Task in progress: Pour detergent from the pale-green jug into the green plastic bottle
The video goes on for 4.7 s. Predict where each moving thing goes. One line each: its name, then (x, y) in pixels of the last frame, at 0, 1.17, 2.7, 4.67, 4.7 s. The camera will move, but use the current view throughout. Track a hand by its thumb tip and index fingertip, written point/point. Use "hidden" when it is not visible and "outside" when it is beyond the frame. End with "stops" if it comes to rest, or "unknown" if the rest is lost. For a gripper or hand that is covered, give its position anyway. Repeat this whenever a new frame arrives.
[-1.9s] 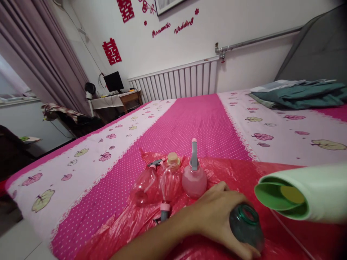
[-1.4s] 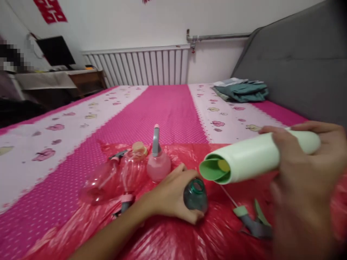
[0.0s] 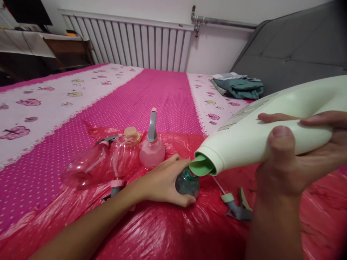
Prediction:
pale-green detergent jug: (274, 126) (278, 123) (246, 144) hidden hidden
left hand: (193, 204)/(196, 176) (192, 204)/(195, 176) (191, 197)/(194, 167) (189, 195)/(193, 172) (189, 196)/(193, 172)
right hand: (276, 138)/(304, 131) (282, 142)/(312, 132) (277, 116)/(287, 121) unknown

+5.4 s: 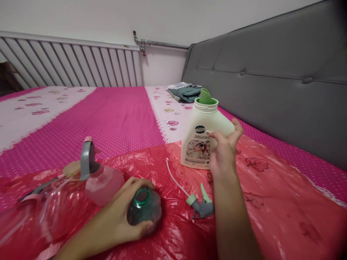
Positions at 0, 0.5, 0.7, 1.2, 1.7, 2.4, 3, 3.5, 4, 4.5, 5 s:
pale-green detergent jug: (203, 136) (203, 135) (200, 133) (200, 133) (199, 133) (199, 133) (206, 136) (217, 140) (193, 163) (190, 158) (198, 160)
green translucent plastic bottle: (144, 209) (144, 208) (144, 208) (144, 208) (145, 208) (145, 209) (144, 211) (143, 215) (141, 217) (141, 217) (139, 229)
left hand: (152, 225)/(153, 190) (152, 224)/(153, 190) (152, 223)/(153, 190) (152, 223)/(154, 190) (153, 224)/(153, 191) (153, 224)/(153, 190) (151, 228)/(154, 195) (155, 236)/(155, 201) (156, 239)/(155, 202) (156, 240)/(153, 205) (151, 253)/(151, 188)
right hand: (212, 132)/(233, 121) (212, 133)/(229, 118) (210, 134)/(226, 117) stops

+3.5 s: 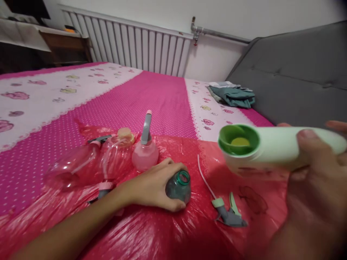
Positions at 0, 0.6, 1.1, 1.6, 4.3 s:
pale-green detergent jug: (282, 149) (246, 163) (246, 156) (257, 162) (245, 153)
green translucent plastic bottle: (179, 188) (169, 191) (168, 191) (166, 203) (180, 191)
left hand: (182, 210)/(185, 182) (183, 213)/(185, 183) (184, 214)/(183, 185) (178, 221)/(184, 169) unknown
right hand: (298, 136)/(328, 120) (280, 131)/(292, 106) (248, 153)/(290, 111) (278, 127)/(286, 108) (263, 133)/(284, 115)

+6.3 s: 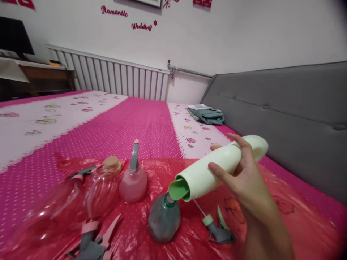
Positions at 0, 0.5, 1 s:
pale-green detergent jug: (220, 168) (228, 164) (222, 164)

